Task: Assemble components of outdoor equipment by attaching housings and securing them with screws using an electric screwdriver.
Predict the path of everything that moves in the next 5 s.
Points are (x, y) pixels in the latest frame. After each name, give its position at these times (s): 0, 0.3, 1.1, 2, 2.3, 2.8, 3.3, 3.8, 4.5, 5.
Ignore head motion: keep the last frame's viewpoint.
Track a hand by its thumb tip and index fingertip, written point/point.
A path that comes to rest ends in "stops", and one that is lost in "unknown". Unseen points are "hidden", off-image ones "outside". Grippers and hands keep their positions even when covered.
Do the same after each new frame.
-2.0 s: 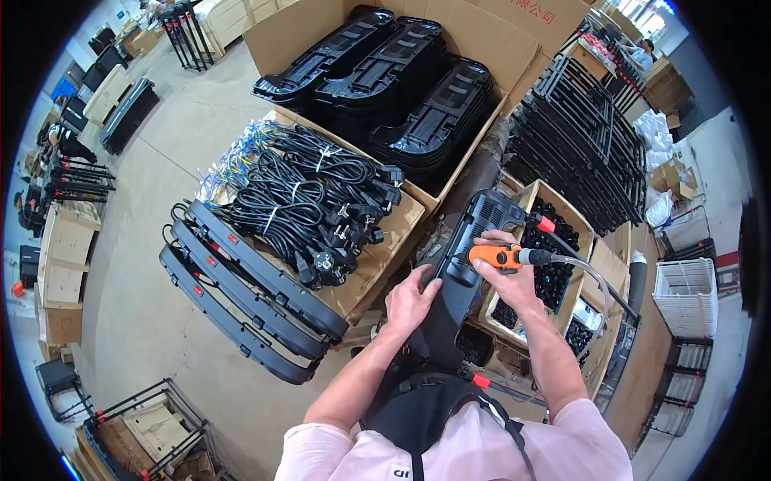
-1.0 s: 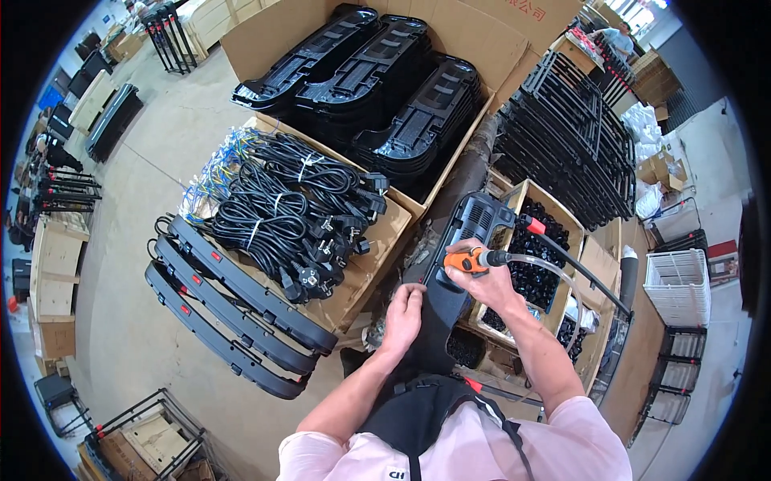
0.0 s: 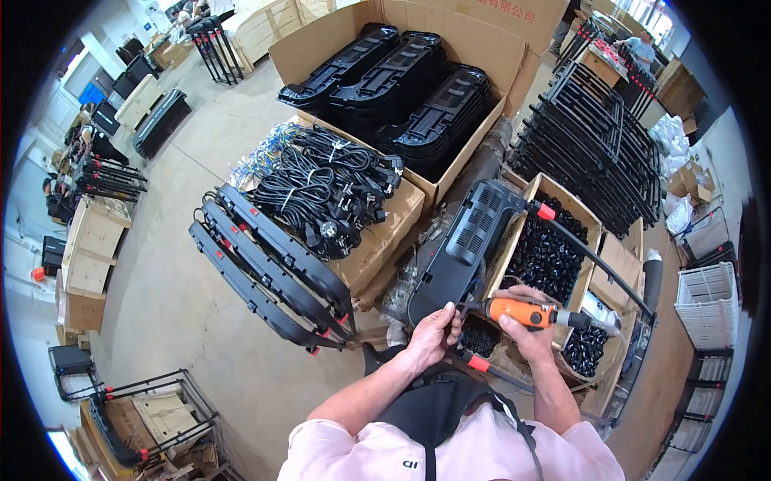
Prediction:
orange electric screwdriver: (523, 313) (524, 355) (509, 365) (475, 364) (479, 363) (487, 367) (479, 367) (474, 364) (459, 348) (451, 344)
left hand: (451, 306)/(457, 316) (452, 329)/(460, 335) (441, 358)/(451, 364) (443, 325)/(449, 322) (431, 343)/(440, 347) (432, 342)/(440, 349) (429, 336)/(438, 340) (429, 335)/(439, 336) (437, 345)/(450, 348) (435, 349)/(447, 355)
right hand: (502, 319)/(514, 290) (505, 362)/(515, 336) (488, 370)/(502, 343) (458, 368)/(463, 350) (461, 368)/(465, 348) (465, 373)/(474, 346) (458, 373)/(464, 347) (454, 370)/(460, 344) (442, 356)/(448, 330) (435, 352)/(437, 331)

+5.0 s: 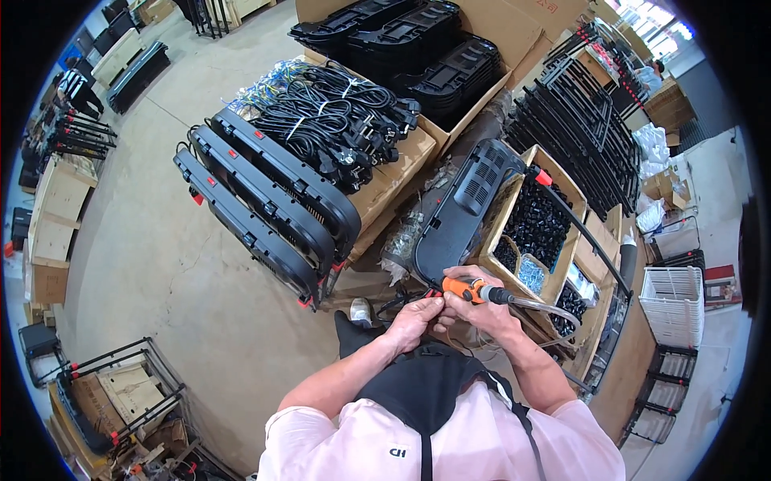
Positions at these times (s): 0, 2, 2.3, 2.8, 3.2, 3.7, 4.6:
orange electric screwdriver: (466, 289) (463, 237) (459, 238) (487, 235) (544, 231) (580, 183) (551, 156)
left hand: (440, 299)/(451, 306) (434, 265)/(449, 270) (432, 265)/(445, 269) (421, 249)/(432, 253) (470, 210)/(481, 216) (523, 203)/(529, 209) (514, 206)/(517, 210)
right hand: (450, 297)/(452, 276) (447, 242)/(456, 220) (440, 244)/(444, 225) (463, 241)/(473, 215) (524, 234)/(534, 210) (566, 181)/(572, 168) (540, 159)/(541, 151)

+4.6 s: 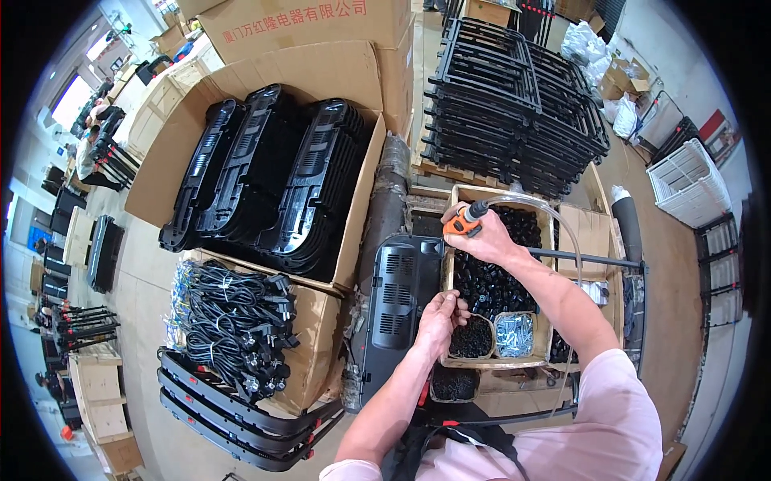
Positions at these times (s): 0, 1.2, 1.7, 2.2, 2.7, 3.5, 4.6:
orange electric screwdriver: (464, 222) hidden (455, 209) (432, 210) (430, 211) (438, 242) (396, 236)
left hand: (452, 295)/(460, 294) (420, 250)/(429, 251) (435, 263)/(447, 258) (431, 280)/(444, 278) (431, 287)/(441, 278) (394, 272)/(405, 269) (439, 327)/(450, 323)

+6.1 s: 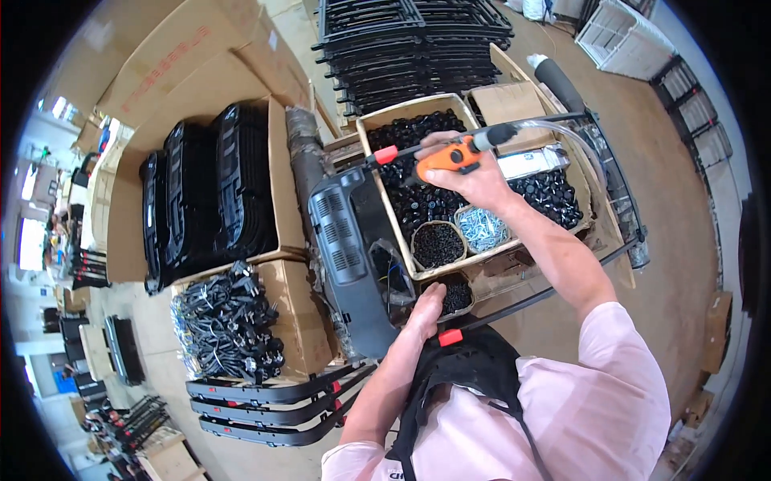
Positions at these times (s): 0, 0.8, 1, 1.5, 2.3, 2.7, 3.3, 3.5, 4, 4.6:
orange electric screwdriver: (452, 156) (523, 190) (482, 177) (472, 176) stops
small black plastic foot cap: hidden hidden hidden (429, 253) (441, 276) (441, 272) (440, 270) (441, 271) (428, 275) (369, 299)
left hand: (443, 284)/(446, 285) (432, 210)/(427, 203) (417, 204)/(411, 205) (421, 254)/(426, 246) (435, 275)/(442, 271) (434, 272)/(443, 269) (437, 267)/(443, 268) (436, 269)/(444, 272) (423, 275)/(432, 278) (378, 329)/(384, 321)
right hand: (430, 175)/(428, 146) (508, 194)/(507, 177) (469, 185)/(472, 172) (485, 223)/(483, 223) (485, 236)/(479, 230) (476, 231)/(477, 226) (459, 259)/(458, 255) (456, 263)/(454, 259) (435, 282)/(434, 274) (376, 306)/(365, 292)

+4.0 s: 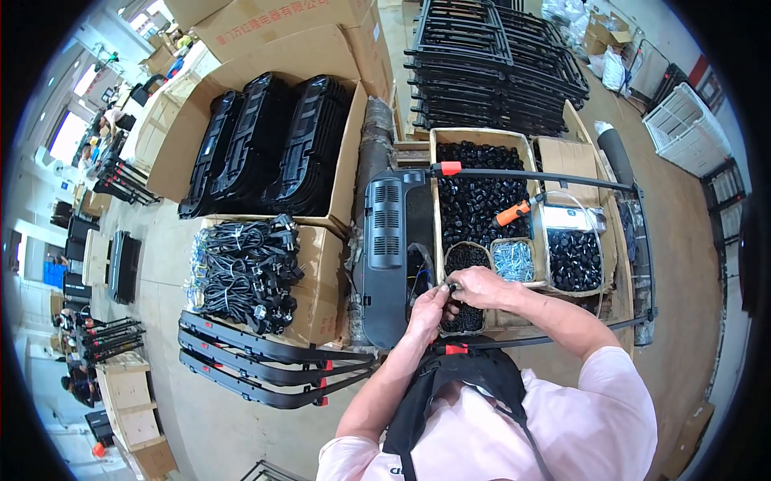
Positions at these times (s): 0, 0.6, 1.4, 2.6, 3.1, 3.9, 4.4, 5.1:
small black plastic foot cap: (451, 287) (391, 291) (373, 293) hidden hidden hidden hidden hidden
left hand: (446, 287)/(453, 292) (389, 322)/(397, 317) (373, 333)/(378, 323) (395, 278)/(408, 279) (397, 300)/(416, 298) (416, 302)/(429, 301) (427, 293)/(437, 293) (453, 240)/(463, 245)
right hand: (456, 295)/(456, 288) (395, 300)/(390, 284) (381, 299)/(373, 285) (403, 288)/(397, 273) (375, 215)/(370, 205) (373, 218)/(366, 209) (472, 269)/(468, 264) (473, 266)/(471, 263)

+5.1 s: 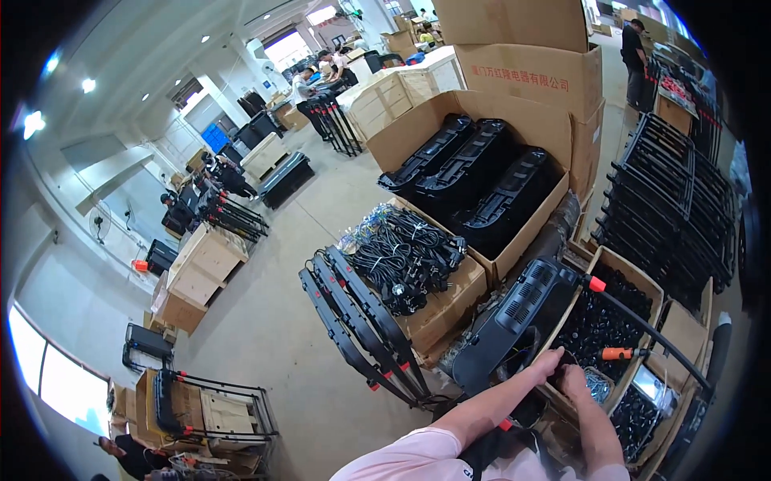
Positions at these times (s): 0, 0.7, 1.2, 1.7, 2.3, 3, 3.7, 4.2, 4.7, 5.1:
orange electric screwdriver: (618, 354) (618, 354) (608, 346) (602, 343) (622, 349) (566, 338) (551, 301) (539, 255) (528, 248) (527, 247)
left hand: (561, 346)/(565, 356) (562, 351)/(566, 353) (550, 375)/(556, 379) (556, 370)/(561, 374) (560, 357)/(566, 358) (534, 323)/(542, 326) (533, 316)/(544, 320) (534, 323)/(547, 324) (530, 316)/(539, 317) (522, 311)/(530, 314)
right hand: (560, 378)/(560, 375) (607, 355)/(609, 353) (600, 345)/(618, 339) (587, 344)/(598, 334) (605, 344)/(620, 328) (559, 339)/(575, 320) (549, 311)/(563, 294) (538, 267)/(550, 253) (529, 265)/(537, 250) (527, 264)/(533, 253)

